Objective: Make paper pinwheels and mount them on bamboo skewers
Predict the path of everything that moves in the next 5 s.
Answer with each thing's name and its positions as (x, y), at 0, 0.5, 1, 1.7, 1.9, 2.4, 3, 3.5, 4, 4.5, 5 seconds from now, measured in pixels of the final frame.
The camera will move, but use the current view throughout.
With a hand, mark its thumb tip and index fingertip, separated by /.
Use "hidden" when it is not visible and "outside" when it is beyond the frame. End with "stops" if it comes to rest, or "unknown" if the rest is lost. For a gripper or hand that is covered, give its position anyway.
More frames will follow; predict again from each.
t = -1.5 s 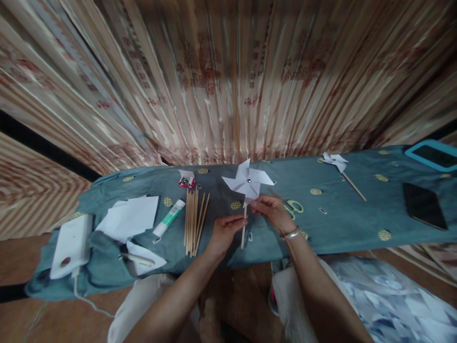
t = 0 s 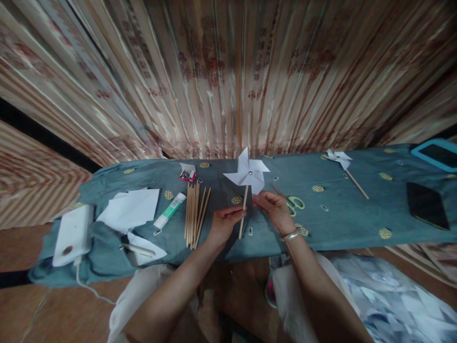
white paper pinwheel on a bamboo stick: (249, 179) (250, 180) (257, 185) (251, 180) (251, 181) (252, 181) (258, 186) (255, 184) (253, 182) stops
left hand: (249, 212)/(246, 209) (250, 213)/(247, 210) (255, 219)/(252, 216) (250, 213)/(247, 210) (250, 214)/(247, 209) (252, 215)/(248, 210) (256, 220)/(253, 217) (254, 218)/(251, 213) (252, 216)/(250, 212) stops
right hand: (253, 197)/(256, 205) (266, 187)/(263, 198) (276, 183)/(275, 185) (263, 191)/(263, 198) (260, 193)/(260, 200) (252, 197)/(250, 205) (279, 183)/(276, 182) (274, 186)/(273, 189) (268, 190)/(267, 193) (263, 193)/(262, 197) (264, 195)/(263, 202)

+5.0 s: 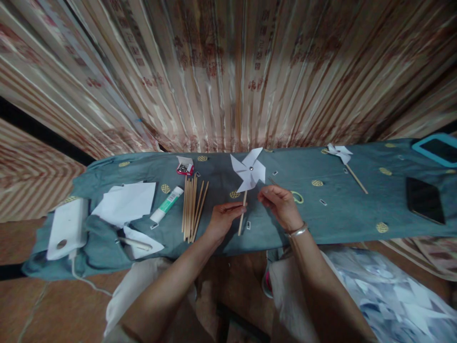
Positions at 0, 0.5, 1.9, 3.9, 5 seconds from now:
white paper pinwheel on a bamboo stick: (250, 175) (256, 179) (254, 178) (338, 153) (335, 159)
left hand: (249, 208)/(247, 205) (254, 213)/(251, 209) (253, 211)/(250, 207) (253, 218)/(250, 212) unknown
right hand: (263, 189)/(261, 196) (272, 182)/(272, 183) (252, 195)/(253, 201) (343, 165)/(356, 165) (225, 209)/(224, 212)

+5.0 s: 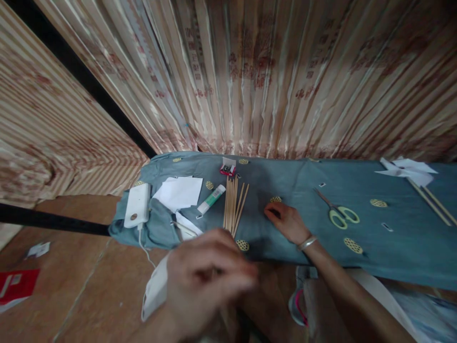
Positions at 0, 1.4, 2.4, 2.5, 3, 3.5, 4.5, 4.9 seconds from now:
square sheet of white paper: (182, 191) (262, 210) (287, 229) (286, 228) (285, 230) (281, 229) (283, 226) (287, 230)
right hand: (266, 212)/(264, 215) (286, 203)/(284, 193) (296, 240)/(287, 237) (294, 243)/(287, 238) (294, 228)/(291, 229) (286, 221)/(283, 224) (285, 227)/(286, 215) (308, 233)/(310, 214)

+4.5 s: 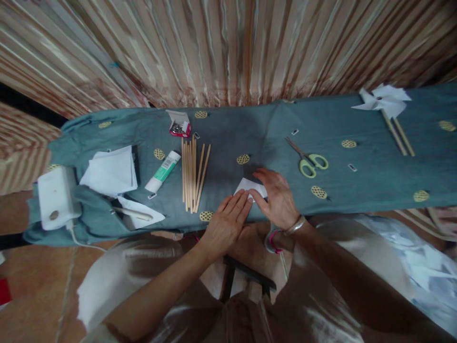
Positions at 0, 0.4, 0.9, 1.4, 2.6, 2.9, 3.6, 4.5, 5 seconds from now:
square sheet of white paper: (249, 189) (253, 192) (251, 193) (249, 194) (254, 201) (248, 197) (247, 194) stops
left hand: (249, 224)/(252, 201) (239, 223)/(245, 204) (228, 225)/(235, 210) (238, 201)/(244, 182) (243, 217)/(250, 213) (238, 213)/(241, 208) (249, 227)/(255, 205) (252, 232)/(252, 204) (250, 230)/(251, 203)
right hand: (250, 189)/(252, 176) (275, 191)/(278, 170) (282, 187)/(274, 176) (261, 196)/(260, 196) (270, 209)/(263, 209) (264, 200)/(260, 202) (258, 194)/(258, 196) (254, 190)/(258, 195) (253, 195)/(256, 186)

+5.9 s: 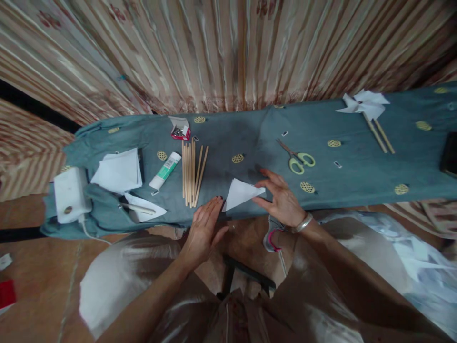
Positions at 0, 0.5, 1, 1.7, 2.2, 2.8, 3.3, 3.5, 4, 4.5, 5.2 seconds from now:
square sheet of white paper: (241, 192) (243, 174) (248, 165) (239, 161) (240, 167) (233, 159) (234, 159) (227, 155) (233, 156) (212, 137) (219, 139)
green-handled scissors: (295, 157) (295, 157) (295, 157) (295, 157) (295, 157) (292, 157) (289, 153) (279, 159) (268, 152) (237, 183) (232, 184)
left hand: (225, 226)/(224, 200) (235, 178)/(233, 169) (236, 164)/(241, 176) (227, 154)/(239, 164) (242, 169)/(236, 166) (235, 161)/(230, 157) (236, 162)/(232, 160) (231, 157)/(227, 155) (233, 156)/(230, 154) (213, 143)/(212, 142) (218, 146)/(216, 148)
right hand: (255, 196)/(256, 189) (259, 182)/(258, 182) (263, 175)/(263, 175) (257, 171)/(257, 168) (296, 151)/(293, 146) (296, 165)/(298, 158) (287, 162)/(282, 155) (275, 166)/(264, 163) (248, 163)/(255, 155) (226, 191)/(227, 185) (221, 193)/(222, 190)

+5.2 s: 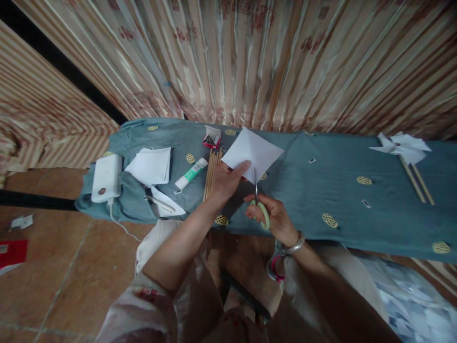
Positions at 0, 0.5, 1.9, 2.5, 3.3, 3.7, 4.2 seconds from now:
square sheet of white paper: (252, 154) (253, 155) (254, 158) (255, 157) (255, 157) (254, 155) (254, 168)
green-handled scissors: (257, 200) (257, 201) (259, 197) (259, 196) (259, 196) (258, 198) (304, 180)
left hand: (250, 161)/(247, 162) (250, 163)/(248, 164) (251, 165)/(249, 170) (252, 165)/(249, 169) (252, 166)/(250, 170) (250, 164)/(248, 164) (249, 173)/(249, 166)
right hand: (246, 207)/(244, 203) (247, 207)/(245, 203) (246, 205)/(247, 202) (247, 203)/(248, 202) (247, 203)/(248, 203) (246, 205)/(246, 204) (286, 185)/(284, 184)

